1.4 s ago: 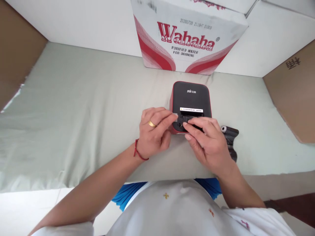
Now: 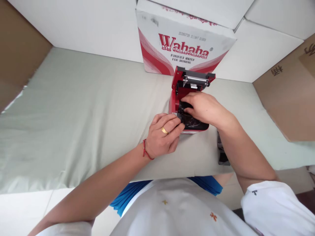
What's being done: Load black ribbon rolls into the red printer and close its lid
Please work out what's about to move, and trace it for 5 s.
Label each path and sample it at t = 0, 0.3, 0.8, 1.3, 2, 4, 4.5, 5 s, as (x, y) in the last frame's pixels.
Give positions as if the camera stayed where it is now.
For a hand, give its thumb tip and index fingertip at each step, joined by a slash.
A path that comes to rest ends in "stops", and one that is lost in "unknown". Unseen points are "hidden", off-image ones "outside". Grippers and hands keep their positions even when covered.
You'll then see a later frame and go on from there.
red printer's black hinged lid: (193, 79) (193, 79) (193, 79) (193, 79) (193, 79) (189, 97) (196, 78) (196, 78)
black ribbon roll: (187, 106) (186, 104) (215, 126) (205, 132) stops
black ribbon roll: (221, 147) (221, 147) (221, 147) (225, 131) (220, 121) hidden hidden hidden
left hand: (178, 132)/(186, 128) (182, 132)/(186, 127) (181, 131)/(186, 127) (180, 130)/(186, 126) (181, 130)/(184, 126) (184, 132)/(193, 131) (166, 121)/(179, 117) (166, 114)/(175, 118)
right hand: (188, 107)/(183, 104) (189, 107)/(185, 103) (215, 126)/(211, 123) (225, 133)/(221, 127) (222, 127)/(215, 119) (206, 113)/(196, 121) (199, 126)/(191, 132) (197, 140)/(190, 142)

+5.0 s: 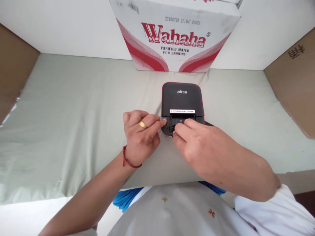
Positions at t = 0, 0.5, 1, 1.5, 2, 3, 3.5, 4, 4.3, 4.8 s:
red printer's black hinged lid: (183, 98) (183, 98) (183, 98) (183, 98) (183, 98) (183, 98) (182, 78) (182, 97) (184, 76) (184, 76)
black ribbon roll: (203, 136) (203, 136) (203, 136) (203, 136) (208, 130) (181, 104) (180, 107) stops
black ribbon roll: hidden (178, 106) (178, 106) (244, 119) (232, 123) stops
left hand: (155, 120)/(166, 124) (154, 129)/(167, 124) (175, 136)/(178, 131) (175, 137)/(178, 132) (175, 137)/(179, 132) (180, 144)/(190, 137) (184, 147)/(196, 143) (184, 146)/(194, 143) (172, 141)/(183, 134) (157, 128)/(171, 124)
right hand: (191, 149)/(185, 150) (185, 100)/(175, 102) (183, 108)/(182, 106) (239, 117)/(239, 115) (209, 133)/(204, 128) (185, 104)/(180, 98) (194, 84)/(184, 71) (199, 114)/(192, 124) (191, 123)/(186, 130) (194, 153)/(184, 150)

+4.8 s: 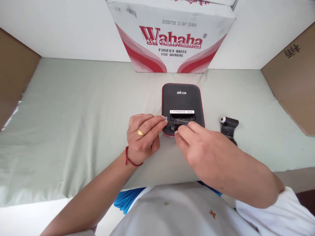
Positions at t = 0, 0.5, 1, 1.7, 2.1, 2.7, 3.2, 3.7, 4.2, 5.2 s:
black ribbon roll: (179, 107) (179, 107) (179, 107) (180, 107) (180, 108) (182, 100) (215, 136) (205, 142) stops
black ribbon roll: (229, 122) (229, 122) (229, 122) (229, 122) (229, 122) (229, 122) (229, 122) (225, 121) (209, 118) (180, 102)
left hand: (156, 127)/(170, 124) (153, 124)/(168, 118) (152, 119)/(164, 124) (175, 139)/(178, 133) (176, 136)/(177, 133) (176, 137)/(177, 134) (175, 137)/(179, 132) (176, 136)/(177, 133) (176, 137)/(176, 132) (178, 142)/(186, 138)
right hand: (193, 151)/(183, 149) (193, 148)/(184, 148) (193, 149)/(186, 151) (188, 106)/(186, 105) (192, 102)/(187, 102) (186, 105)/(183, 99) (219, 140)/(214, 134) (228, 122)/(224, 115) (209, 119)/(201, 111) (182, 104)/(177, 98)

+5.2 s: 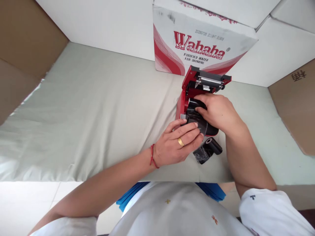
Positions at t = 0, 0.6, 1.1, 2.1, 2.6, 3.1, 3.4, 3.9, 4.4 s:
red printer's black hinged lid: (206, 79) (204, 80) (199, 98) (205, 79) stops
black ribbon roll: (197, 104) (194, 106) (194, 106) (194, 106) (194, 106) (194, 106) (195, 106) (193, 107) (261, 120)
left hand: (196, 140)/(204, 138) (194, 139)/(203, 135) (192, 138)/(202, 135) (173, 121)/(191, 118) (170, 115)/(183, 121) (172, 118)/(182, 121) (180, 130)/(194, 126) (191, 135)/(197, 128) (192, 135)/(195, 131)
right hand: (198, 106)/(193, 101) (224, 76)/(220, 62) (221, 109)/(202, 112) (209, 142)/(198, 143) (209, 143)/(197, 144) unknown

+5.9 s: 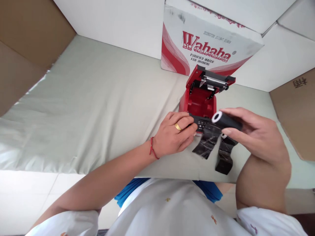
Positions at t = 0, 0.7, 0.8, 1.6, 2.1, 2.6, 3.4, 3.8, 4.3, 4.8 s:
red printer's black hinged lid: (210, 79) (210, 79) (210, 79) (203, 97) (202, 100) (210, 80) stops
black ribbon roll: (226, 121) (200, 107) (200, 107) hidden hidden hidden (197, 111) (197, 111) (206, 105) (222, 141)
left hand: (193, 134)/(198, 128) (195, 135)/(205, 130) (195, 135)/(204, 130) (196, 136)/(203, 134) (198, 138)/(204, 134) (184, 127)/(193, 125) (175, 114)/(183, 121) (179, 121)/(189, 118) (195, 134)/(198, 133) (194, 133)/(198, 132)
right hand: (220, 126)/(216, 112) (198, 106)/(195, 104) (198, 105)/(196, 103) (218, 108)/(209, 98) (220, 122)/(203, 111) (208, 139)/(194, 133) (211, 136)/(195, 135) (209, 106)/(201, 104) (206, 110)/(206, 103) (224, 141)/(219, 136)

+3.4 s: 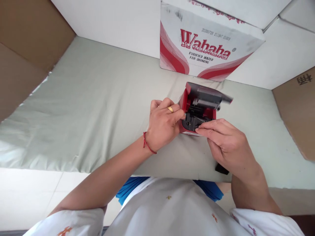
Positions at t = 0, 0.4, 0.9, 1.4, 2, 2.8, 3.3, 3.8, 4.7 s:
red printer's black hinged lid: (208, 94) (208, 94) (208, 94) (208, 94) (208, 94) (208, 94) (208, 94) (206, 79) (202, 100)
black ribbon roll: (196, 111) (196, 111) (204, 104) (221, 141) (211, 140) stops
black ribbon roll: (222, 168) (222, 168) (222, 168) (222, 168) (230, 141) (200, 104) (198, 107) (196, 108) hidden
left hand: (174, 114)/(181, 120) (177, 121)/(188, 118) (194, 134)/(196, 133) (192, 132)/(197, 132) (193, 132)/(197, 131) (191, 135)/(202, 129) (198, 142)/(203, 140) (199, 137)/(204, 138) (196, 138)/(205, 136)
right hand: (210, 135)/(194, 134) (208, 105)/(200, 103) (206, 109)/(205, 102) (224, 141)/(219, 136) (232, 146)/(229, 139) (203, 107)/(199, 99) (200, 105)/(196, 99) (218, 82)/(218, 67) (209, 121)/(201, 112)

